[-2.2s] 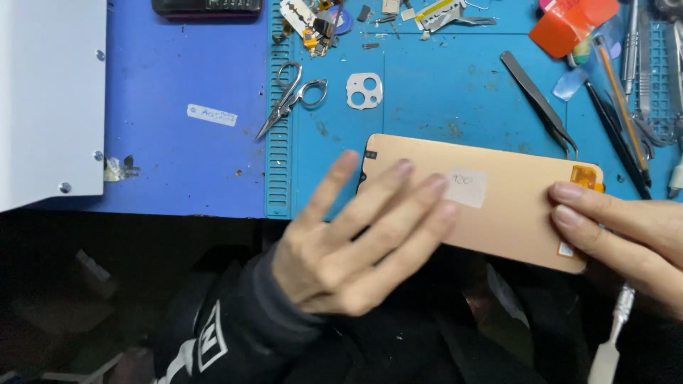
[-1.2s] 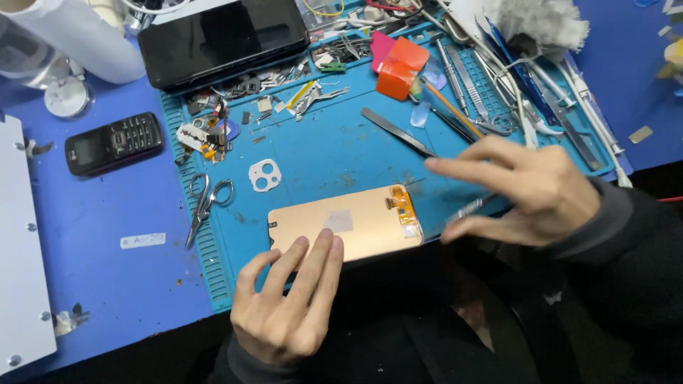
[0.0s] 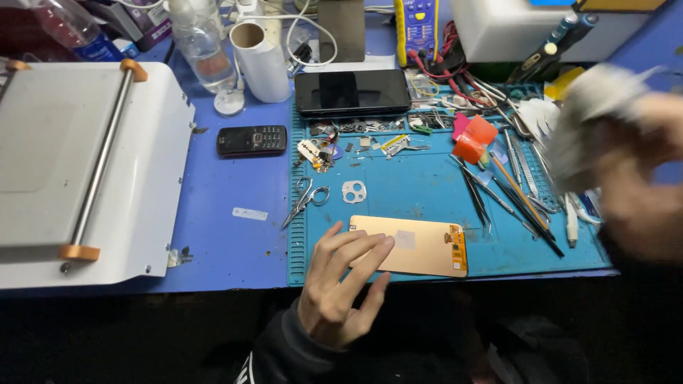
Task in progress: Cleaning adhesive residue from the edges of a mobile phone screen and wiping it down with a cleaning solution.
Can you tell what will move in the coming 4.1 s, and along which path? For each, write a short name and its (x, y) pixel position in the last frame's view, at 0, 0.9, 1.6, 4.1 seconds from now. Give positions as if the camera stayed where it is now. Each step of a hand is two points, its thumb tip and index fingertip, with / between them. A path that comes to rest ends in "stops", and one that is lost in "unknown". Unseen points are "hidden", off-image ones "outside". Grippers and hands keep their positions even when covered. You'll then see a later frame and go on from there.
grey cleaning cloth: (592, 123) (341, 324) (286, 352) outside
left hand: (384, 277)/(390, 242) (318, 327)/(329, 275) outside/(292, 309) (146, 383)/(180, 338)
right hand: (539, 160)/(525, 153) (372, 265)/(362, 253) (373, 335)/(332, 330) unknown

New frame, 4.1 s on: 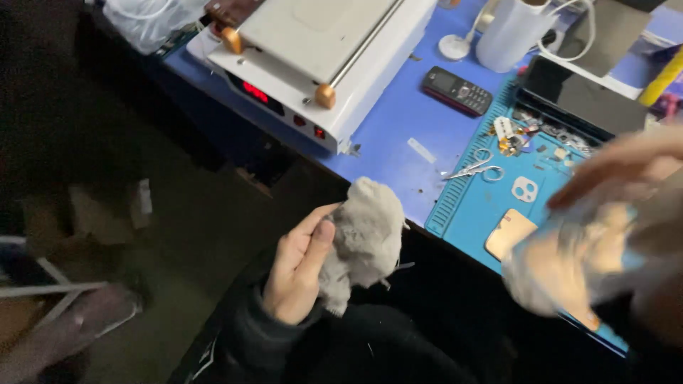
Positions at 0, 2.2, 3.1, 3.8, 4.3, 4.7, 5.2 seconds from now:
copper-backed phone screen: (528, 253) (528, 253) (550, 267) (530, 279) (560, 286) (626, 255) (523, 247)
grey cleaning cloth: (361, 240) (384, 267) outside outside (643, 300) outside (618, 313)
left hand: (328, 221)/(350, 207) (372, 254)/(400, 250) (576, 305)/(594, 271) (556, 322)/(570, 255) (571, 282)/(601, 280) (605, 262)/(567, 190) (571, 232)/(565, 223)

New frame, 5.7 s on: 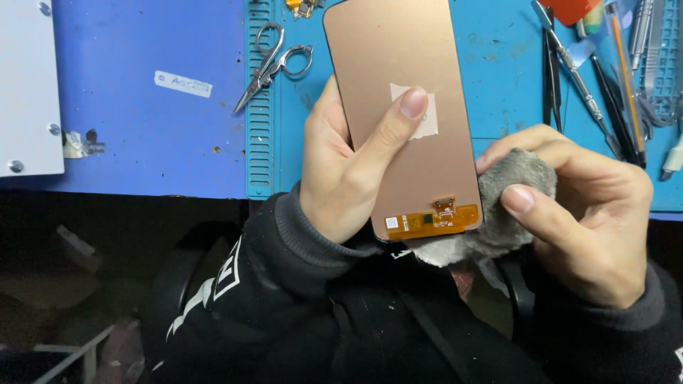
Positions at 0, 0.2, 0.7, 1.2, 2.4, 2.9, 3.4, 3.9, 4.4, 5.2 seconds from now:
copper-backed phone screen: (403, 115) (401, 116) (392, 107) (398, 107) (392, 104) (393, 103) (388, 106) (383, 116) (393, 121) (511, 220)
grey cleaning cloth: (496, 211) (491, 216) (538, 152) (500, 190) (499, 195) (502, 196) (492, 191) (485, 186) (484, 183) (540, 89)
left hand: (410, 100)/(412, 90) (415, 106)/(413, 92) (390, 84)/(397, 78) (406, 91)/(401, 76) (410, 102)/(398, 82) (415, 101)/(401, 80) (405, 95)/(402, 81) (406, 105)/(400, 82) (403, 99)/(399, 80) (490, 168)/(496, 114)
right hand: (507, 188)/(500, 186) (498, 190)/(496, 191) (560, 155)/(558, 143) (513, 179)/(518, 156) (500, 188)/(493, 178) (491, 188)/(490, 174) (476, 196)/(473, 178) (469, 176)/(471, 167) (471, 164)/(475, 162) (540, 43)/(530, 48)

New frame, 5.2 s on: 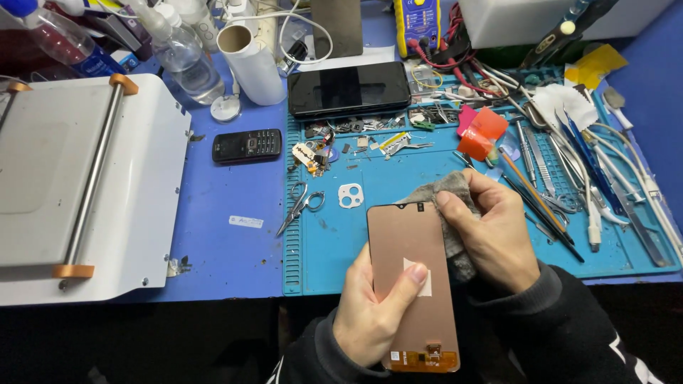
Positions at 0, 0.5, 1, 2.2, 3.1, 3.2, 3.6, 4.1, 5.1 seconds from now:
copper-backed phone screen: (413, 286) (399, 270) (405, 274) (378, 248) (346, 226) (347, 227) (331, 221) (335, 224) (398, 278)
grey cleaning cloth: (450, 219) (446, 238) (445, 211) (438, 241) (428, 271) (427, 264) (429, 273) (426, 274) (449, 215)
left hand: (419, 266)/(420, 236) (397, 247)/(396, 226) (408, 253)/(407, 227) (379, 232)/(378, 214) (354, 213)/(350, 199) (347, 209)/(344, 196) (328, 205)/(327, 197) (343, 215)/(340, 201) (406, 275)/(409, 241)
right hand: (439, 196)/(437, 198) (434, 230)/(430, 227) (435, 211)/(431, 208) (425, 244)/(432, 244) (414, 268)/(415, 265) (414, 270)/(410, 263) (424, 266)/(431, 267) (417, 269)/(425, 269) (443, 202)/(442, 199)

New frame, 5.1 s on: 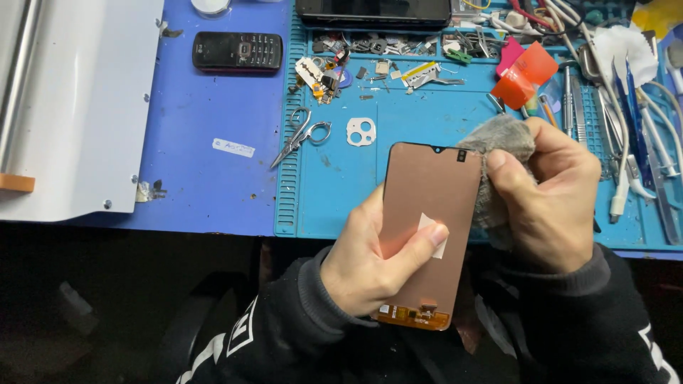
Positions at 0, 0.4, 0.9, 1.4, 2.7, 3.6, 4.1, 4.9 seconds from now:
copper-backed phone screen: (427, 235) (428, 241) (418, 231) (405, 213) (365, 173) (362, 163) (438, 239) (433, 246)
grey cleaning cloth: (495, 169) (495, 172) (483, 195) (464, 192) (447, 234) (455, 235) (505, 161) (504, 176)
left hand: (440, 232)/(445, 193) (438, 225)/(442, 183) (439, 225)/(440, 190) (430, 210)/(428, 178) (368, 152)/(361, 150) (365, 148)/(356, 131) (454, 230)/(455, 186) (449, 231)/(453, 191)
right hand: (492, 152)/(490, 148) (479, 167)/(480, 168) (474, 182)/(469, 174) (454, 205)/(459, 205) (430, 236)/(433, 238) (444, 229)/(449, 229) (497, 150)/(502, 155) (492, 170)/(493, 166)

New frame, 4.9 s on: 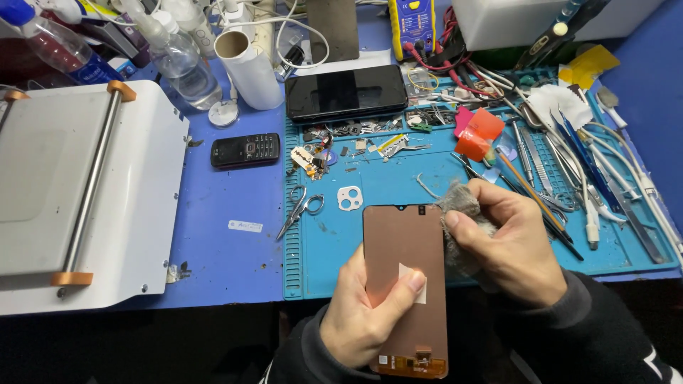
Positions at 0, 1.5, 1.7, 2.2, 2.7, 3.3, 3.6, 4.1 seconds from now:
copper-backed phone screen: (406, 290) (410, 198) (384, 217) (322, 238) (324, 241) (323, 253) (324, 252) (327, 248)
grey cleaning cloth: (461, 222) (481, 222) (460, 238) (421, 284) (426, 273) (422, 256) stops
left hand: (415, 275)/(416, 240) (366, 290)/(337, 201) (414, 294)/(368, 222) (367, 227)/(377, 240) (379, 232)/(392, 252) (380, 236)/(397, 244) stops
right hand: (449, 218)/(451, 214) (503, 174)/(489, 164) (477, 191)/(462, 181) (419, 255)/(413, 249) (423, 251)/(424, 250) (411, 236)/(412, 240) stops

